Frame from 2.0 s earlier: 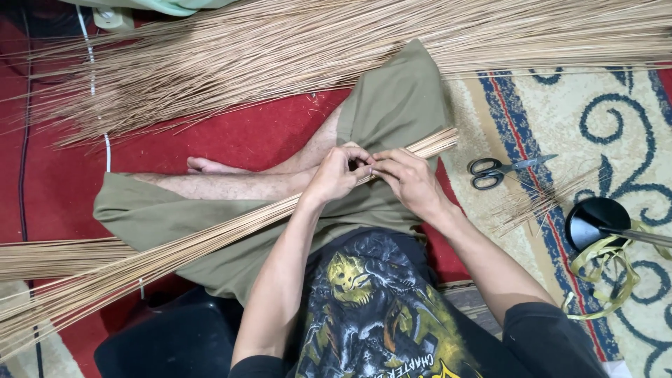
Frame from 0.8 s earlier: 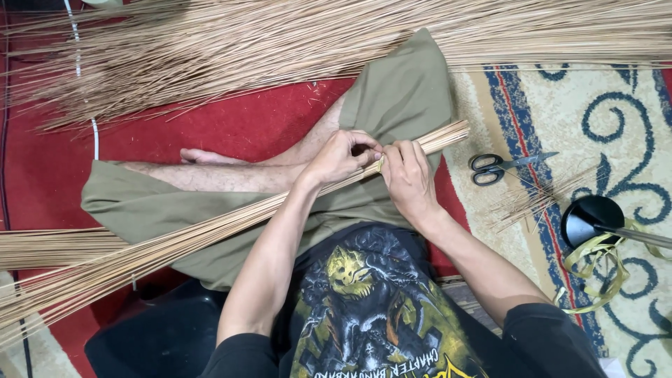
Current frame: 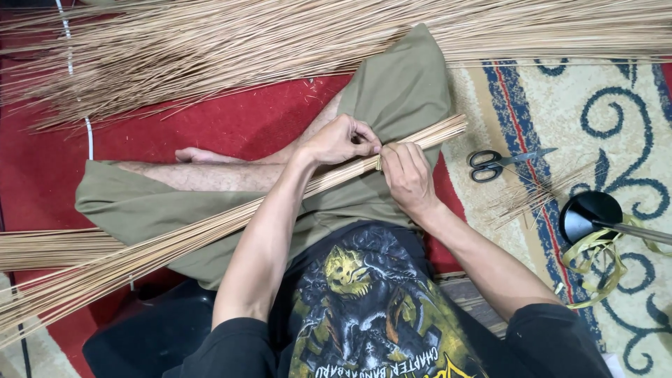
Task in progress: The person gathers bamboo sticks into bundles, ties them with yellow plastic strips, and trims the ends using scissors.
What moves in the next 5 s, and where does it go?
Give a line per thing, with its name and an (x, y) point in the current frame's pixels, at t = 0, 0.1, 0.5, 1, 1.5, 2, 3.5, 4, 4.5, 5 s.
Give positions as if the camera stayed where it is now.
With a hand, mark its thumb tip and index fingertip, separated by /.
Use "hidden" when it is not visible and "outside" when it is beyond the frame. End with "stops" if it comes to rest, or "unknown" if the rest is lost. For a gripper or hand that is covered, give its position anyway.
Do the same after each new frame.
yellow plastic strip: (379, 162) (379, 162) (378, 162) (376, 159) (378, 155) (384, 147) stops
left hand: (377, 153)/(377, 151) (374, 155)/(377, 154) (370, 159)/(371, 158) (374, 159)/(369, 159) (373, 156)/(367, 154) (378, 151)/(374, 149) (375, 145)/(377, 142) (370, 143)/(376, 138) (378, 141)/(370, 149) (371, 140)/(378, 140)

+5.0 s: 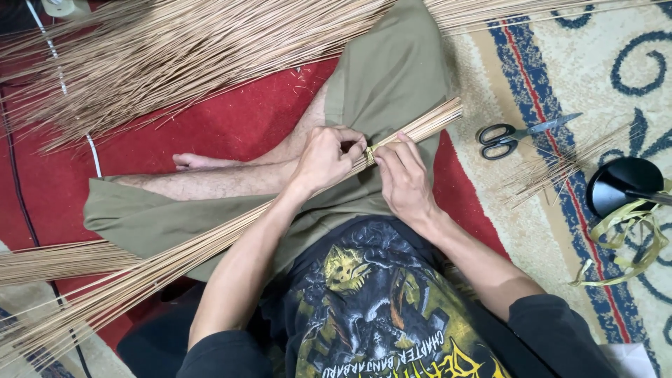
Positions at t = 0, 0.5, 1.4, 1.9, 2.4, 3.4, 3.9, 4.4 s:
left hand: (358, 146)/(366, 144) (359, 149)/(366, 141) (358, 155)/(354, 157) (364, 149)/(368, 150) (364, 151)/(366, 151) (358, 147)/(362, 144) (364, 153)/(360, 153) (364, 148)/(362, 153)
right hand: (375, 155)/(374, 151) (375, 160)/(373, 153) (381, 156)/(381, 152) (373, 150)/(378, 150) (386, 150)/(386, 137) (368, 154)/(368, 144) (370, 151)/(371, 151) (367, 152)/(371, 152)

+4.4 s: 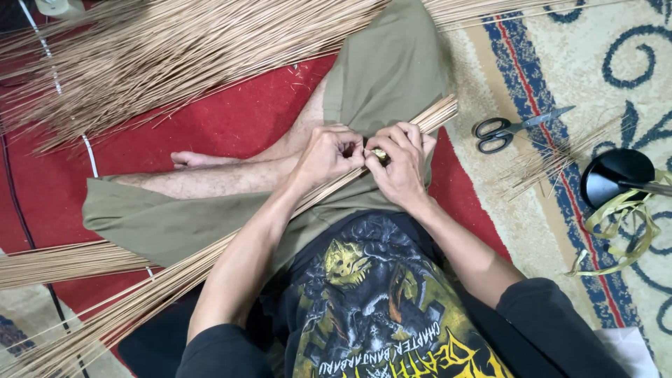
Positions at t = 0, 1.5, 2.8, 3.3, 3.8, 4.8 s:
bundle of bamboo sticks: (218, 249) (218, 252) (218, 255) (214, 254) (164, 239) outside
yellow plastic strip: (378, 153) (375, 169) (376, 166) (372, 165) hidden hidden
left hand: (361, 148)/(359, 153) (367, 182)/(371, 161) (369, 179)/(370, 159) (350, 186)/(345, 147) (295, 159)/(272, 136) (246, 63)/(226, 37)
right hand: (364, 152)/(368, 152) (377, 172)/(375, 163) (382, 164)/(383, 164) (376, 180)/(364, 147) (306, 125)/(311, 130) (243, 95)/(239, 87)

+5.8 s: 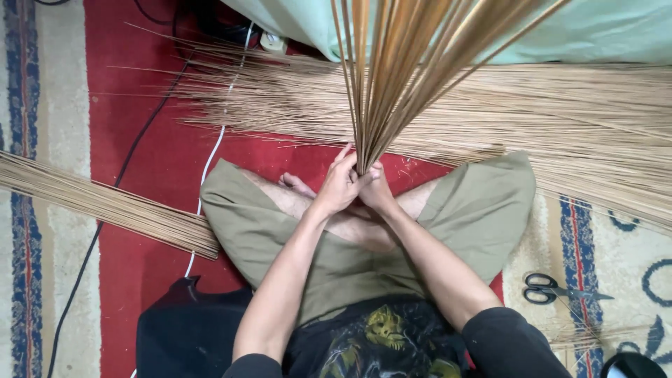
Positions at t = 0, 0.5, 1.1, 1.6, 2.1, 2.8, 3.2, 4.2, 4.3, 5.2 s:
bundle of bamboo sticks: (394, 84) (378, 76) (431, 65) (370, 60) (445, 73) (409, 74) (413, 79) (402, 95) (447, 79) (448, 77)
left hand: (377, 177)/(376, 159) (376, 197)/(367, 170) (399, 170)/(382, 179) (352, 170)/(358, 157) (360, 182)/(359, 171) (356, 176)/(358, 169) (353, 176)/(356, 169) (357, 178)/(361, 171) (356, 185)/(361, 177) (374, 208)/(373, 214)
right hand: (346, 177)/(344, 165) (354, 197)/(359, 172) (337, 186)/(339, 163) (370, 174)/(365, 164) (374, 183)/(373, 175) (370, 177)/(369, 171) (371, 177)/(370, 172) (374, 176)/(372, 172) (376, 185)/(370, 183) (356, 183)/(371, 199)

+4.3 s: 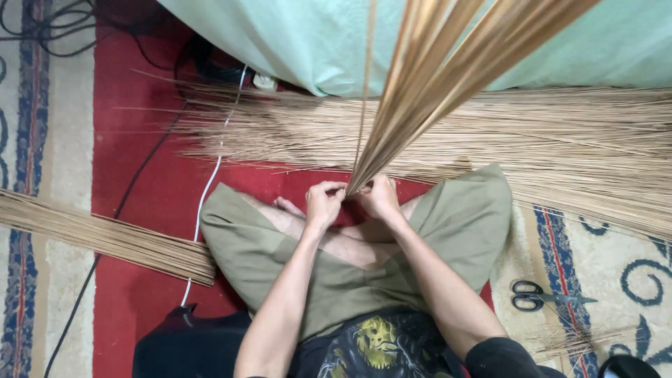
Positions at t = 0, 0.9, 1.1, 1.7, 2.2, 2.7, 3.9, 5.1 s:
bundle of bamboo sticks: (418, 92) (417, 88) (421, 84) (423, 78) (341, 73) (353, 80) (356, 85) (364, 71)
left hand: (342, 193)/(347, 185) (361, 214)/(360, 220) (364, 214)/(357, 181) (340, 188)/(345, 179) (340, 183)/(339, 173) (340, 187)/(339, 179) (339, 184)/(338, 177) (335, 191)/(339, 174)
right hand: (361, 192)/(355, 191) (340, 185)/(355, 199) (344, 169)/(354, 187) (337, 188)/(344, 170) (354, 181)/(352, 173) (357, 185)/(354, 180) (354, 180)/(352, 179) (354, 186)/(353, 172)

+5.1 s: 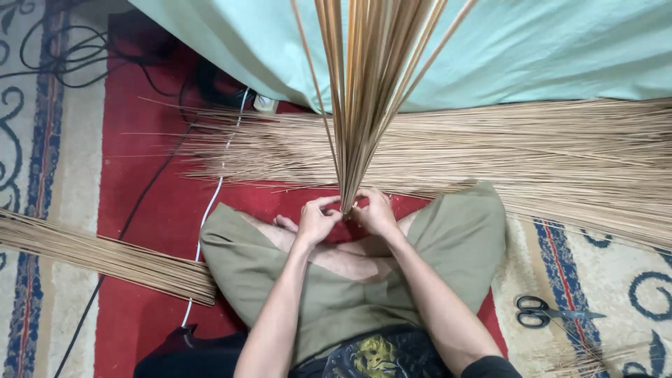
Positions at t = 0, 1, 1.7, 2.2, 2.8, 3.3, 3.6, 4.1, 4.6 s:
bundle of bamboo sticks: (362, 105) (389, 95) (201, 216) (267, 253) (333, 255) (369, 257) (403, 258) (428, 255) (433, 256)
yellow plastic strip: (351, 209) hidden (452, 226) (533, 237) (610, 279) (655, 267) hidden hidden hidden
left hand: (337, 217)/(341, 201) (336, 221)/(332, 183) (215, 194)/(217, 239) (279, 227)/(287, 255) (322, 233)/(325, 257) (320, 234)/(328, 258) (341, 237)/(356, 259) (370, 275)/(361, 275) (339, 260)/(329, 269)
right hand: (355, 212)/(354, 199) (338, 218)/(341, 193) (406, 217)/(397, 208) (383, 225)/(396, 234) (414, 258)/(412, 255) (408, 257)/(407, 254) (416, 247)/(427, 255) (412, 245)/(418, 252) (400, 248)/(411, 255)

